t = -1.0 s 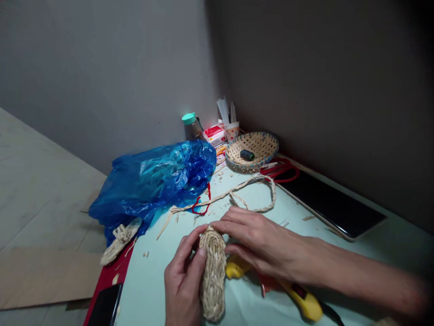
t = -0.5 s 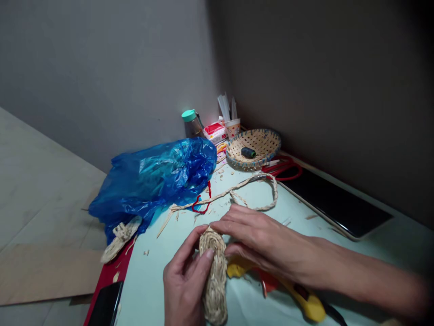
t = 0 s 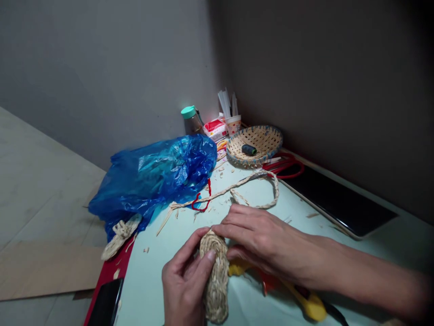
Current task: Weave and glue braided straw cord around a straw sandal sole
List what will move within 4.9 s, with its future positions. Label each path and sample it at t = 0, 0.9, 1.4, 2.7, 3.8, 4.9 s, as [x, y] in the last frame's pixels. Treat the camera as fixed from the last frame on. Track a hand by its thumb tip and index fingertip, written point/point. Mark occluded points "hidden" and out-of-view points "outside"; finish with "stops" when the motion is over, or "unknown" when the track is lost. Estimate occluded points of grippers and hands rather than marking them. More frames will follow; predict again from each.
woven straw sandal sole: [217, 276] [222, 270] [220, 277] [222, 270] [227, 238] [224, 259]
left hand: [215, 247]/[209, 231] [221, 255]/[204, 232] [219, 248]/[205, 230] [195, 239]/[194, 237] [192, 237]/[191, 246] [195, 238]/[198, 237]
right hand: [225, 253]/[217, 244] [226, 242]/[233, 251] [219, 233]/[216, 226] [221, 265]/[220, 267] [223, 226]/[216, 202] [226, 251]/[213, 219]

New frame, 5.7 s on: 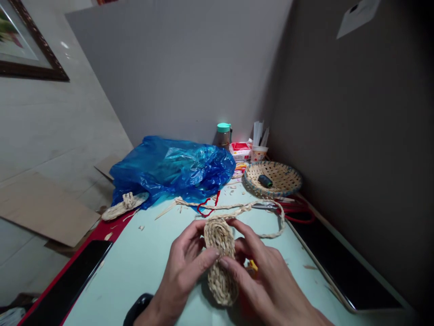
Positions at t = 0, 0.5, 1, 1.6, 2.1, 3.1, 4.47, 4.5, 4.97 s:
woven straw sandal sole: [220, 261] [218, 261] [220, 256] [212, 271] [223, 274] [213, 276] [218, 282] [218, 282] [218, 269]
braided straw cord: [263, 204] [263, 204] [263, 204] [263, 204] [248, 220] [251, 204] [241, 217] [241, 217] [249, 222]
left hand: [219, 244]/[218, 225] [218, 244]/[214, 228] [187, 215]/[197, 211] [206, 235]/[204, 222] [222, 246]/[215, 239] [214, 241]/[210, 232] [218, 251]/[215, 241] [217, 251]/[215, 241] [207, 257]/[220, 251]
right hand: [225, 256]/[222, 224] [225, 260]/[219, 230] [224, 250]/[223, 223] [223, 247]/[216, 236] [235, 231]/[236, 242] [239, 223]/[241, 236] [237, 241]/[241, 253] [237, 241]/[241, 253] [242, 245]/[242, 254]

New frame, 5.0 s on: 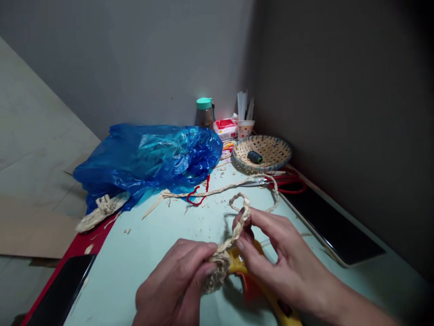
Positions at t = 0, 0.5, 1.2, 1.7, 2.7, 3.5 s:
woven straw sandal sole: [217, 272] [198, 274] [195, 267] [193, 272] [200, 276] [210, 271]
braided straw cord: [244, 204] [234, 200] [243, 184] stops
left hand: [202, 258]/[217, 250] [195, 249]/[191, 240] [193, 227]/[187, 218] [190, 229]/[188, 219] [202, 232]/[201, 221] [206, 237]/[201, 227]
right hand: [241, 236]/[242, 247] [238, 224]/[241, 241] [259, 253]/[255, 267] [223, 215]/[226, 234] [213, 228]/[203, 227] [212, 223]/[213, 235]

